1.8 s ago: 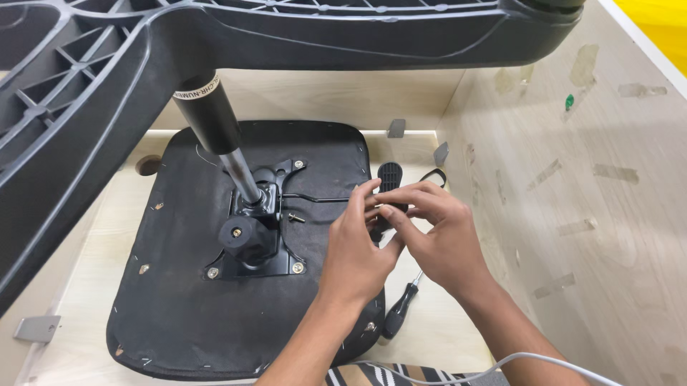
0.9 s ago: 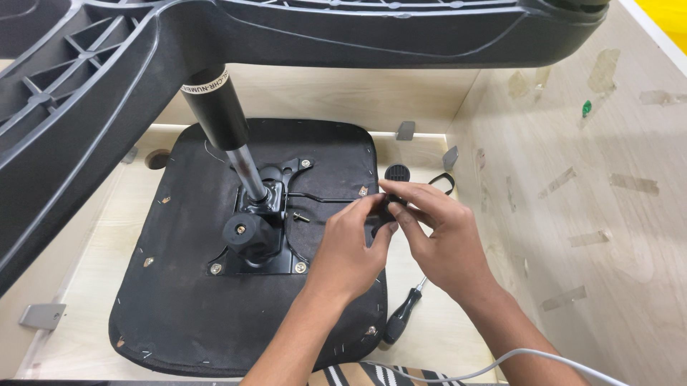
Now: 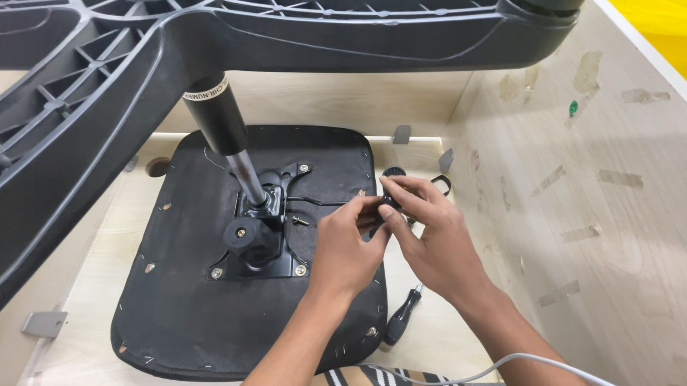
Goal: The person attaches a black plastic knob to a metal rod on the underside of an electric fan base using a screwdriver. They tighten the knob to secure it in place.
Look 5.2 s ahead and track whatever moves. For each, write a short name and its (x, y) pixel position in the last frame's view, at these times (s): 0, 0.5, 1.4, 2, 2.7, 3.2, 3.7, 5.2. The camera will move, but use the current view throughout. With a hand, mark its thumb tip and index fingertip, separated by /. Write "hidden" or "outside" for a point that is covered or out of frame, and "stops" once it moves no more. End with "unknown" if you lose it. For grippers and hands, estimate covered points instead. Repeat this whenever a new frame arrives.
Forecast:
left hand: (391, 219)/(381, 199) (392, 220)/(370, 193) (396, 230)/(379, 175) (397, 231)/(372, 171) (399, 230)/(376, 177) (400, 238)/(369, 180) (388, 224)/(380, 196) (390, 220)/(383, 196)
right hand: (387, 212)/(383, 181) (367, 215)/(372, 195) (398, 216)/(382, 192) (393, 216)/(380, 190) (383, 221)/(377, 199) (387, 215)/(381, 194) (390, 215)/(379, 185) (381, 208)/(376, 189)

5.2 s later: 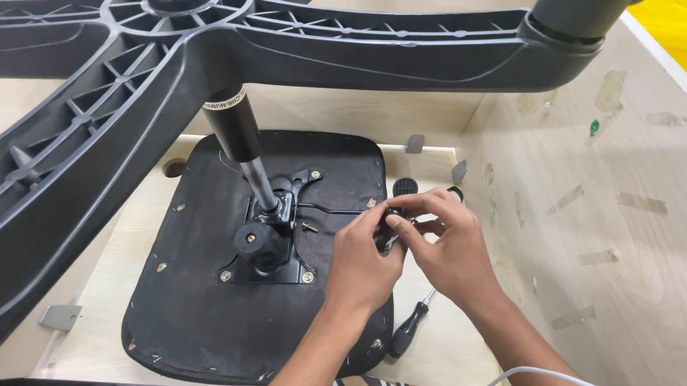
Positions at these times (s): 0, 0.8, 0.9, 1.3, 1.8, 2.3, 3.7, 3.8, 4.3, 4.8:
black-handled screwdriver: (388, 233) (391, 235) (388, 229) (388, 233) (388, 232) (380, 228) (377, 221) (379, 221) (381, 229) (386, 228)
left hand: (403, 234)/(396, 209) (406, 234)/(392, 196) (400, 234)/(383, 182) (406, 229)/(393, 205) (410, 232)/(389, 190) (390, 228)/(369, 178) (390, 225)/(363, 178) (392, 227)/(371, 181) (385, 228)/(384, 181) (400, 226)/(396, 180)
right hand: (394, 221)/(390, 203) (393, 223)/(400, 209) (399, 222)/(391, 204) (384, 226)/(394, 215) (388, 220)/(392, 206) (388, 222)/(372, 199) (384, 221)/(375, 199) (385, 219)/(377, 197) (386, 214)/(380, 200) (383, 212)/(403, 204)

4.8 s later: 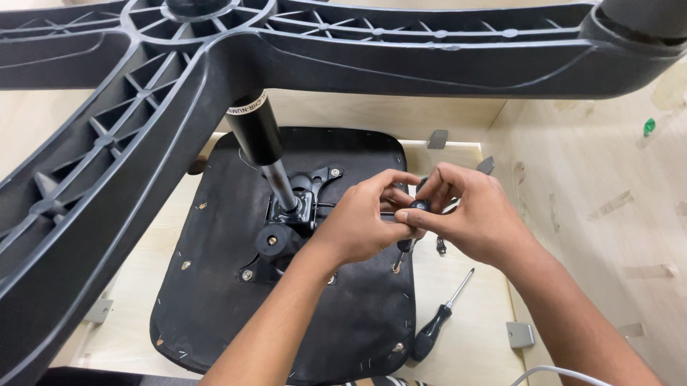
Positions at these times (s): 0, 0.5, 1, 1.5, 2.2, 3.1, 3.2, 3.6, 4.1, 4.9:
left hand: (425, 232)/(419, 181) (409, 224)/(415, 171) (406, 221)/(407, 168) (423, 230)/(416, 192) (427, 238)/(425, 195) (423, 235)/(426, 188) (423, 241)/(421, 186) (413, 230)/(415, 186) (413, 232)/(398, 173) (419, 232)/(387, 182)
right hand: (406, 217)/(427, 207) (419, 207)/(405, 190) (410, 206)/(418, 194) (415, 219)/(439, 217) (412, 222)/(431, 214) (420, 223)/(413, 199) (417, 220)/(431, 212) (420, 208)/(427, 200) (407, 225)/(427, 214) (407, 230)/(382, 205)

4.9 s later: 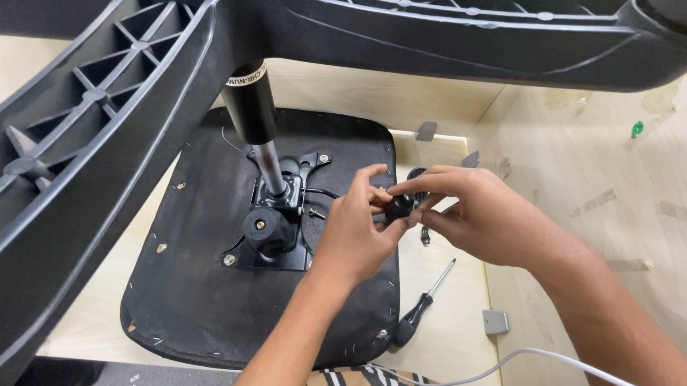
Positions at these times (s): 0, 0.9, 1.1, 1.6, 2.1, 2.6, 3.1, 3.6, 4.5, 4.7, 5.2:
black-handled screwdriver: (395, 212) (399, 222) (397, 220) (408, 217) (409, 223) (412, 225) (409, 222) (411, 229) (403, 226) (408, 230) (411, 223)
left hand: (414, 220)/(384, 169) (408, 230)/(393, 160) (421, 235)/(404, 167) (409, 227)/(411, 181) (425, 241)/(412, 186) (423, 242)/(423, 179) (416, 235)/(403, 156) (423, 236)/(414, 175) (423, 232)/(406, 184) (439, 252)/(416, 203) (434, 240)/(415, 168)
right hand: (405, 217)/(381, 191) (412, 218)/(404, 192) (404, 218)/(398, 204) (395, 218)/(403, 189) (408, 222)/(445, 222) (409, 216)/(434, 215) (426, 229)/(403, 204) (425, 229)/(414, 208) (425, 219)/(414, 202) (418, 214)/(425, 200) (415, 221)/(429, 202)

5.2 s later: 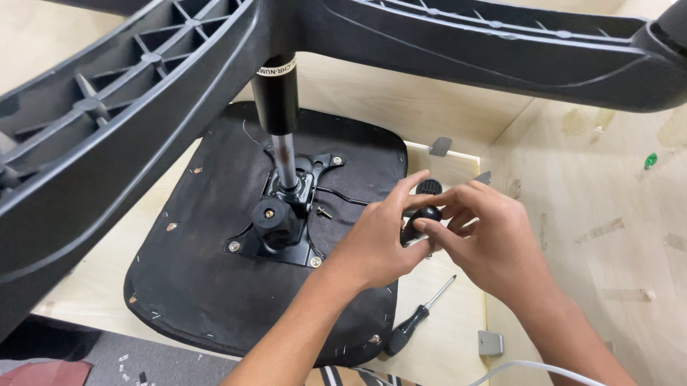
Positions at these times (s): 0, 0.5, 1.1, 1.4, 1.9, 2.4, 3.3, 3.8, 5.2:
black-handled screwdriver: (416, 226) (425, 231) (424, 221) (423, 226) (422, 222) (423, 223) (424, 235) (424, 244) (439, 236)
left hand: (437, 245)/(424, 174) (432, 245)/(429, 178) (438, 232)/(421, 198) (443, 255)/(429, 212) (429, 233)/(424, 164) (434, 234)/(423, 201) (441, 255)/(434, 211) (426, 255)/(426, 222) (453, 268)/(437, 218)
right hand: (420, 224)/(435, 208) (421, 216)/(436, 217) (431, 227)/(419, 195) (437, 224)/(428, 196) (435, 225)/(421, 194) (434, 224)/(425, 198) (429, 229)/(433, 198) (435, 245)/(429, 202) (423, 224)/(457, 231)

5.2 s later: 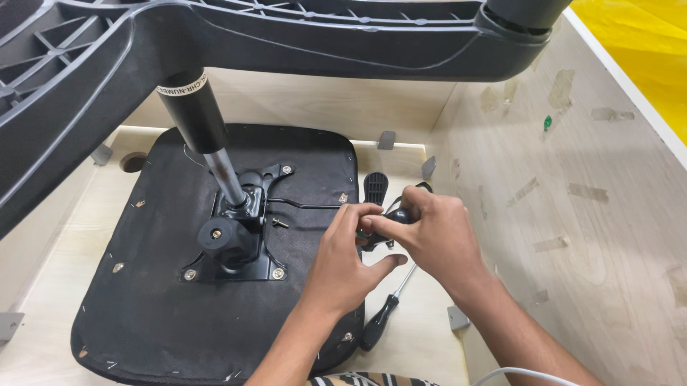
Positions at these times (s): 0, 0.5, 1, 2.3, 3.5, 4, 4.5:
black-handled screwdriver: (384, 229) (374, 230) (365, 226) (368, 235) (363, 224) (364, 227) (369, 239)
left hand: (401, 257)/(379, 213) (382, 233)/(368, 217) (375, 235)/(365, 203) (381, 240)/(376, 198) (372, 234)/(367, 189) (366, 224)/(367, 179) (382, 261)/(378, 216)
right hand: (368, 221)/(402, 223) (385, 221)/(378, 205) (364, 225)/(368, 198) (370, 226)/(384, 210) (373, 216)/(351, 191) (356, 221)/(368, 191) (354, 229)/(394, 229)

